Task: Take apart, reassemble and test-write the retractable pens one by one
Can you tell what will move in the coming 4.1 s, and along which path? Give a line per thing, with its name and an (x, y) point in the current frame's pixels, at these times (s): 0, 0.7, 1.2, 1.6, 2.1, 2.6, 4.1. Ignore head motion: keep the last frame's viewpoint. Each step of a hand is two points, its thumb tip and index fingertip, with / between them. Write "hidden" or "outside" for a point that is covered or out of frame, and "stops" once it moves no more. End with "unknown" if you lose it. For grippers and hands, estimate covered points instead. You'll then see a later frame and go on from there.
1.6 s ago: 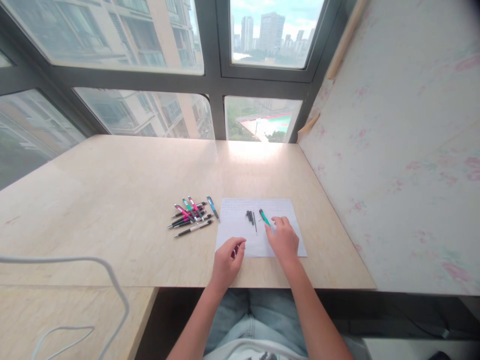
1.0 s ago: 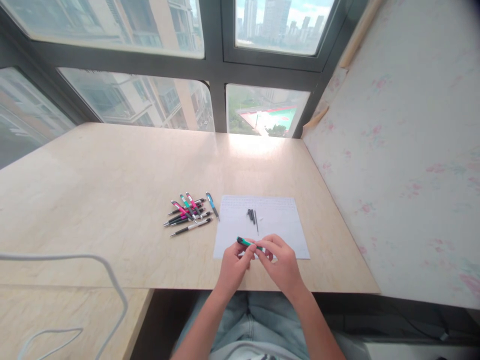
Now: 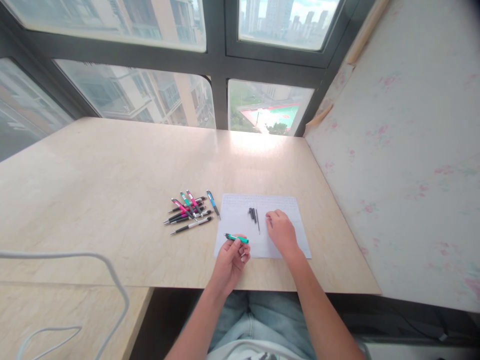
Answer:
thin ink refill: (258, 221) (258, 221) (258, 221) (258, 221) (261, 218) (259, 213) (265, 247)
small white click cam: (267, 217) (253, 243) (252, 242) hidden hidden hidden hidden
right hand: (270, 220)/(266, 219) (257, 241)/(255, 241) (255, 245)/(253, 245) (263, 232)/(264, 229) (267, 226)/(267, 229) (265, 224)/(263, 224) (276, 247)/(277, 255)

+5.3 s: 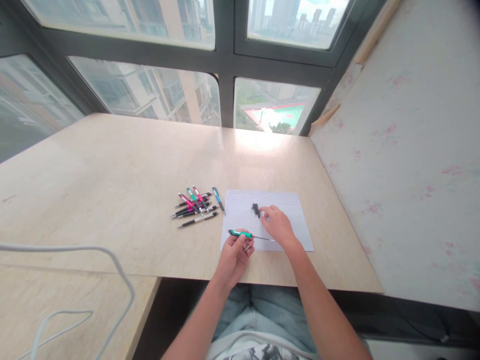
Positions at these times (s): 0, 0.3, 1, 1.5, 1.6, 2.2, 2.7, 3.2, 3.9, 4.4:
black lower pen barrel: (258, 211) (258, 211) (258, 211) (258, 211) (258, 211) (258, 211) (259, 209) (287, 226) (285, 242) (292, 236)
small pen spring: hidden (266, 217) (281, 236) (269, 236) (269, 236) hidden hidden hidden hidden (269, 217)
right hand: (264, 218)/(259, 212) (268, 220)/(264, 216) (285, 241)/(282, 238) (272, 240)/(269, 237) (272, 238)/(268, 237) (265, 224)/(264, 213) (266, 216)/(263, 212) (290, 236)/(287, 230) (292, 246)/(287, 243) (300, 241)/(295, 238)

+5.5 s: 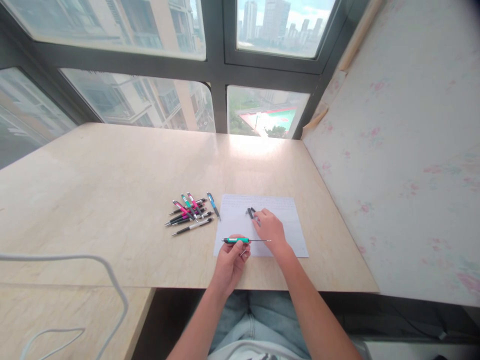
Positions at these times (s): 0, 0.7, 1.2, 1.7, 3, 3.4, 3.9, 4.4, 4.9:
black lower pen barrel: (253, 211) (253, 211) (253, 211) (255, 214) (277, 240) (278, 243) (262, 244) stops
small pen spring: hidden (280, 241) (264, 241) hidden hidden hidden hidden hidden hidden
right hand: (255, 221)/(253, 219) (283, 240)/(282, 240) (265, 245)/(263, 241) (262, 218)/(259, 217) (285, 243)/(282, 241) (287, 246)/(284, 244) (273, 247)/(269, 245) (269, 245)/(267, 247) (269, 246)/(269, 251)

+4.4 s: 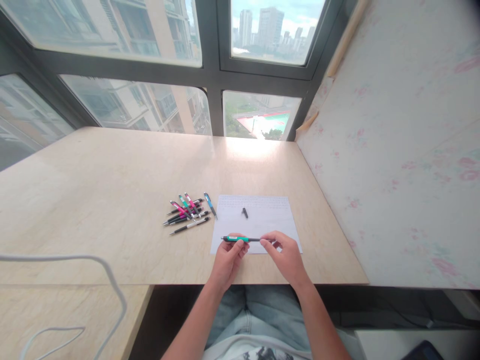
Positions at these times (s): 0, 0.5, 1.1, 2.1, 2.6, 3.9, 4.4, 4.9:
right hand: (264, 240)/(262, 242) (263, 240)/(263, 246) (261, 241)/(261, 246) (261, 241)/(263, 248) (264, 240)/(263, 249) (264, 240)/(269, 255) (267, 223)/(266, 230) (248, 216)/(249, 215)

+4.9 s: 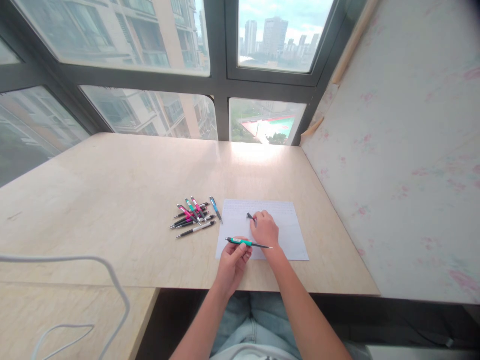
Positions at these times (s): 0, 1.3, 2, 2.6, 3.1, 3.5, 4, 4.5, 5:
black rubber grip sleeve: (251, 218) (274, 248) (260, 247) (257, 246) (259, 244) (261, 245) stops
silver pen tip cone: (247, 217) (247, 217) (247, 217) (248, 221) (276, 245) (270, 245) (273, 251) stops
right hand: (253, 222)/(254, 221) (278, 250)/(275, 248) (267, 250)/(264, 250) (248, 218)/(247, 214) (277, 247)/(275, 245) (272, 249)/(269, 246) (277, 244)/(270, 253) (276, 246)/(271, 255) (273, 248)/(270, 246)

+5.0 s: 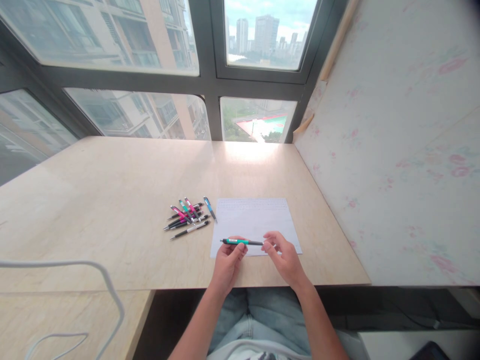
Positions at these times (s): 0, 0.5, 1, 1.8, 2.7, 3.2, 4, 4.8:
green retractable pen body: (235, 242) (235, 242) (235, 242) (262, 238) (292, 220) (286, 218) (262, 212) (250, 216)
black rubber grip sleeve: (255, 243) (255, 244) (256, 246) (257, 259) (277, 234) (271, 232) (243, 217) hidden
silver pen tip cone: (264, 244) (263, 245) (260, 253) (254, 267) (271, 240) (264, 237) (235, 216) (231, 208)
white lined paper sheet: (254, 226) (254, 226) (254, 226) (254, 226) (254, 226) (264, 227) stops
left hand: (243, 245)/(242, 240) (243, 245)/(242, 240) (243, 245)/(243, 242) (259, 255)/(262, 253) (224, 246)/(228, 241) (239, 251)/(243, 248) stops
right hand: (266, 244)/(264, 241) (264, 246)/(264, 249) (265, 246)/(264, 256) (265, 235)/(267, 237) (283, 230)/(303, 213) (277, 227)/(295, 211) (243, 208)/(248, 213) (236, 210)/(240, 219)

